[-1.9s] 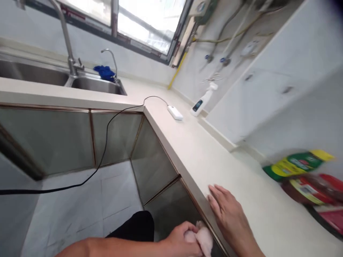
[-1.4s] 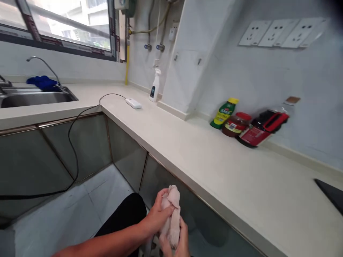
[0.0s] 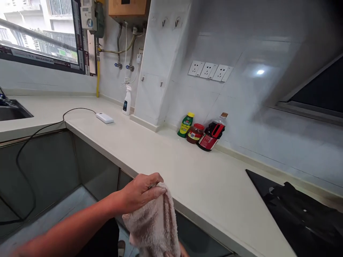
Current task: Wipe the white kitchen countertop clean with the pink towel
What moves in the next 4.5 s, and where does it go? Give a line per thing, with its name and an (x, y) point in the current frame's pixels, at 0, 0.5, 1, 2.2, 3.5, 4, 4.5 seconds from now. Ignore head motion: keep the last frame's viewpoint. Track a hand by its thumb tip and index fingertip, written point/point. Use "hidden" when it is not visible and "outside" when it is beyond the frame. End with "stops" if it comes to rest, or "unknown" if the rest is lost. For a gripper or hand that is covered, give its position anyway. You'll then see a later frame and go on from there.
pink towel: (154, 223) (177, 211) (189, 183) (152, 164) (144, 174) outside outside
left hand: (163, 189)/(159, 192) (159, 165)/(154, 173) (167, 141)/(165, 145) (141, 148)/(142, 144) (140, 153)/(143, 151) (141, 150)/(141, 148) (144, 151)/(142, 147)

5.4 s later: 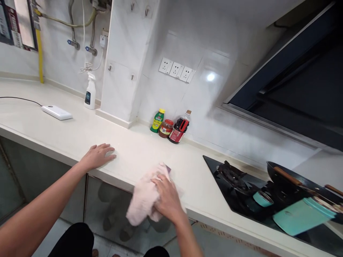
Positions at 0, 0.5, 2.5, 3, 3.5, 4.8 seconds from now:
pink towel: (150, 195) (213, 203) hidden (138, 186) (140, 201) (143, 192)
left hand: (114, 156)/(113, 150) (115, 157)/(114, 151) (116, 158)/(115, 154) (115, 156)/(114, 155) (121, 189)/(120, 192) (132, 198)/(143, 185)
right hand: (154, 200)/(152, 182) (217, 200)/(216, 194) unknown

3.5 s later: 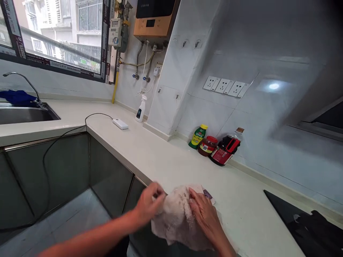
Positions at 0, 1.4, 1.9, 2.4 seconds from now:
pink towel: (180, 216) (187, 206) (185, 192) (184, 184)
left hand: (164, 195)/(163, 198) (179, 206)/(187, 198) unknown
right hand: (191, 200)/(188, 189) (194, 180)/(205, 167) (223, 208)/(220, 206) (218, 209)/(217, 207)

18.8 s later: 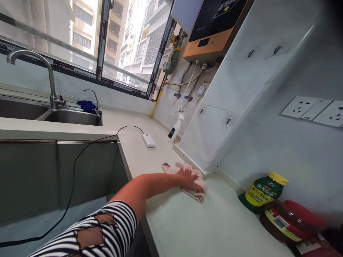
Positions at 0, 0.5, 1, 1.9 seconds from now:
pink towel: (188, 181) (196, 254) outside outside
left hand: (204, 194)/(200, 178) outside outside (167, 189)/(166, 186)

